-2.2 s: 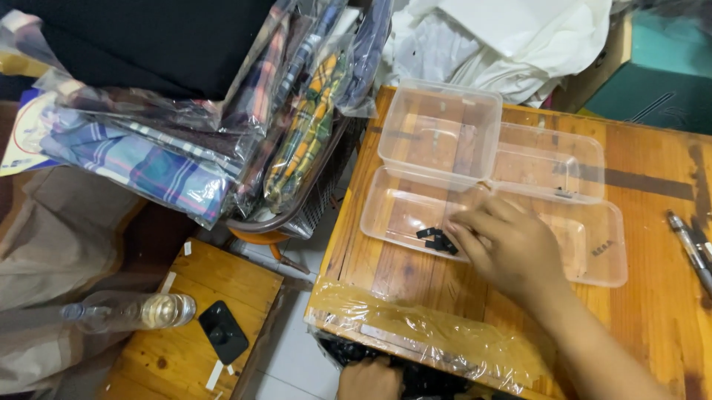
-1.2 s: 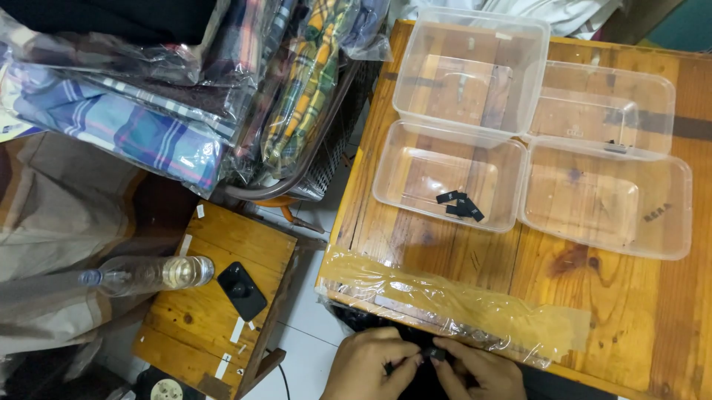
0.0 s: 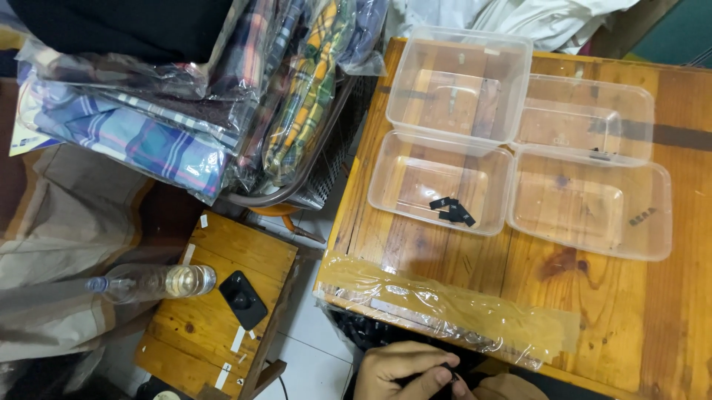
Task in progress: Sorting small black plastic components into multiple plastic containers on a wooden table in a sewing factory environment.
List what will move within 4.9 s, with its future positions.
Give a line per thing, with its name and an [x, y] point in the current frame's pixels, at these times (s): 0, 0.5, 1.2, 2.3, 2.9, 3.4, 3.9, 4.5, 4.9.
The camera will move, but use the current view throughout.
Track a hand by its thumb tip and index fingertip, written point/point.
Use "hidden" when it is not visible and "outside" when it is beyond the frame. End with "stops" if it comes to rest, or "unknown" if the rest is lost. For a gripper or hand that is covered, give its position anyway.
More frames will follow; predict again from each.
black thread snips: outside outside outside outside outside outside outside outside [673, 229]
small black label: [448, 370] [469, 355] [507, 330] [499, 321] [492, 314] [500, 335] [503, 330] [482, 284] [474, 282]
left hand: [451, 370]/[457, 360] [480, 349]/[477, 359] [517, 339]/[509, 351] [501, 335]/[507, 337] [505, 328]/[505, 308] [514, 339]/[516, 331] [509, 333]/[519, 332] [493, 288]/[489, 286] [484, 289]/[478, 289]
right hand: [470, 399]/[455, 381] [471, 365]/[478, 336] [519, 319]/[513, 320] [507, 308]/[504, 315] [508, 312]/[502, 304] [495, 339]/[496, 323] [567, 315]/[554, 328] outside unknown

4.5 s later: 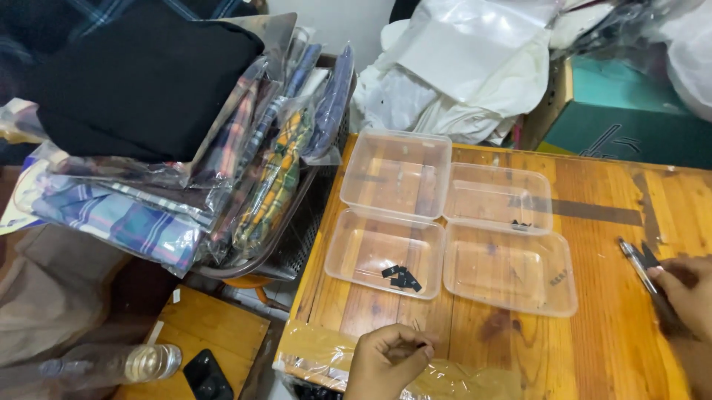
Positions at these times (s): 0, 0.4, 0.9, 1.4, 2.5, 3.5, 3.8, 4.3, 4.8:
black thread snips: [654, 267] [592, 289] [447, 343] [444, 340] [443, 337] [449, 340] [447, 348] [445, 355] [455, 343]
small black label: [423, 346] [419, 345] [425, 340] [428, 339] [432, 340] [400, 305] [396, 250] [395, 256] [395, 263]
small black label: [400, 274] [400, 274] [400, 274] [400, 274] [400, 274] [400, 274] [400, 266] [400, 254] [408, 250]
ballpoint pen: [646, 281] [630, 295] stops
left hand: [432, 349]/[429, 347] [428, 351]/[422, 352] [428, 346]/[429, 342] [429, 344]/[433, 339] [432, 345]/[434, 340] [397, 311]/[400, 306] [389, 251]/[385, 262] [404, 277]/[384, 277] [399, 269]/[404, 279]

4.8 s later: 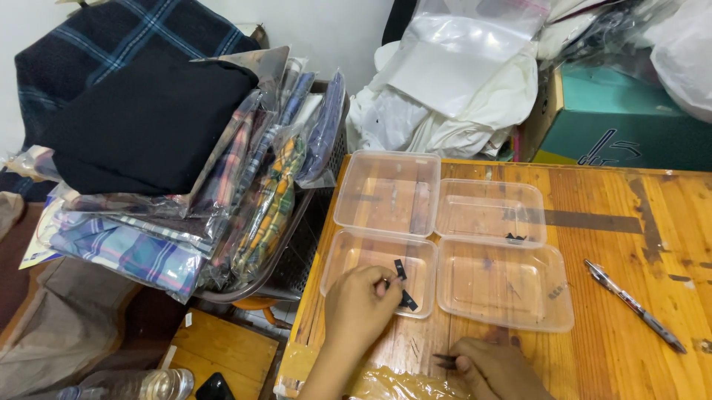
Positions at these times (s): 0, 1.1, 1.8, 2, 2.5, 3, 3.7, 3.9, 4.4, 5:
black thread snips: [446, 361] [500, 390] [496, 364] [495, 362] [499, 361] [500, 346] [465, 360] stops
small black label: [386, 282] hidden [456, 362] [457, 364] [458, 360] [455, 360] stops
left hand: [390, 288]/[395, 297] [452, 368]/[455, 373] [453, 363]/[454, 363] [458, 370]/[455, 353] [459, 364]/[459, 361] [457, 367]/[459, 359] [454, 365]/[458, 358] stops
right hand: [456, 358]/[456, 373] [469, 376]/[462, 370] [471, 359]/[465, 360] [470, 354]/[469, 363] [463, 359]/[461, 362] [471, 344]/[467, 353] [475, 350]/[480, 380] stops

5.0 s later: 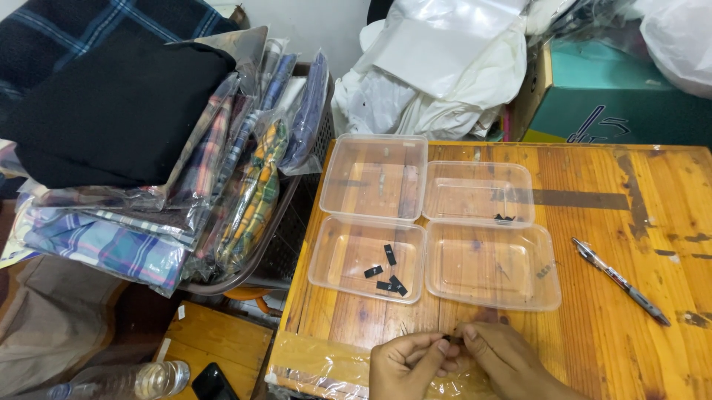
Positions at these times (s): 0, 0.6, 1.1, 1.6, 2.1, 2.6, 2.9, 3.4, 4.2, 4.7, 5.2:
black thread snips: [458, 341] [462, 341] [481, 346] [485, 335] [482, 332] [483, 330] [481, 328] [480, 329] [461, 334] [457, 340] [457, 339]
small black label: [447, 338] [448, 339] [444, 339] [448, 342] [447, 344] [445, 342] [444, 342] [448, 345] [432, 334] [439, 336] [440, 336]
left hand: [446, 345]/[450, 337] [447, 344]/[451, 337] [443, 343]/[443, 334] [436, 341]/[446, 338] [441, 346]/[431, 330] [443, 346]/[431, 333] [442, 349]/[434, 334] [448, 352]/[447, 345] [434, 341]/[434, 335] stops
right hand: [465, 330]/[469, 363] [470, 327]/[459, 354] [443, 359]/[449, 356] [459, 354]/[460, 354] [457, 345]/[455, 348] [449, 345]/[450, 348] [451, 339]/[447, 342] [450, 339]/[449, 345] [466, 324]/[474, 355] [463, 328]/[476, 362] [464, 328]/[476, 362]

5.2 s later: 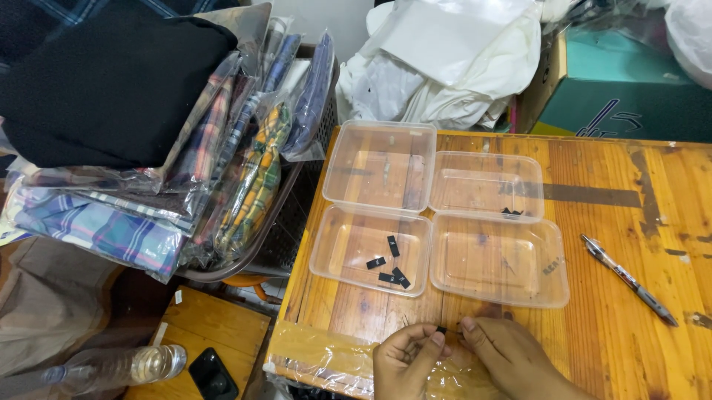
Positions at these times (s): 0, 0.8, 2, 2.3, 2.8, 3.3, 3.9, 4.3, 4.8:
small black label: [441, 329] [440, 330] [385, 246] stops
left hand: [442, 335]/[440, 330] [441, 335]/[439, 330] [382, 245]/[385, 247] [364, 280]/[366, 281] outside outside outside outside outside
right hand: [466, 323]/[476, 357] [466, 322]/[476, 358] [470, 320]/[471, 352] [468, 322]/[477, 355] [463, 329]/[474, 357] [465, 335]/[473, 358] stops

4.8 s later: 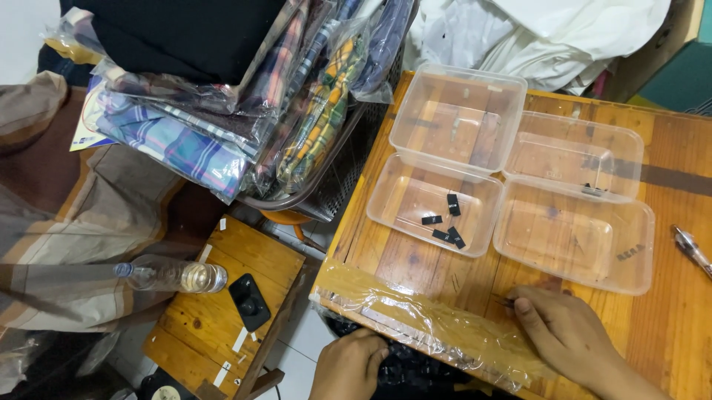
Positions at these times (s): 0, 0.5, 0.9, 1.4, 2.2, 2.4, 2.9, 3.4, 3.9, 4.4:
black thread snips: [504, 301] [510, 304] [527, 326] [534, 322] [533, 338] [543, 330] [625, 273] [542, 347] [555, 339] [560, 320]
small black label: hidden hidden [447, 333] [491, 325] [487, 333] [505, 316] [581, 256] stops
small black label: hidden [404, 339] [438, 312] [480, 305] [478, 312] [470, 307] [472, 294] [484, 303] [496, 311] [508, 320]
left hand: [383, 350]/[383, 358] [398, 344]/[381, 363] [435, 324]/[443, 327] [477, 316]/[486, 315] [476, 320]/[479, 317] [465, 316]/[467, 307] [470, 305]/[470, 295] [502, 329]/[508, 327] [503, 330]/[503, 327] [495, 325]/[499, 329]
right hand: [519, 302]/[518, 327] [518, 309]/[505, 308] [495, 329]/[490, 323] [490, 331]/[492, 322] [490, 335]/[488, 332] [512, 323]/[506, 314] [622, 266]/[612, 247] [511, 343]/[502, 317] [508, 327]/[513, 331] [518, 312]/[524, 326]

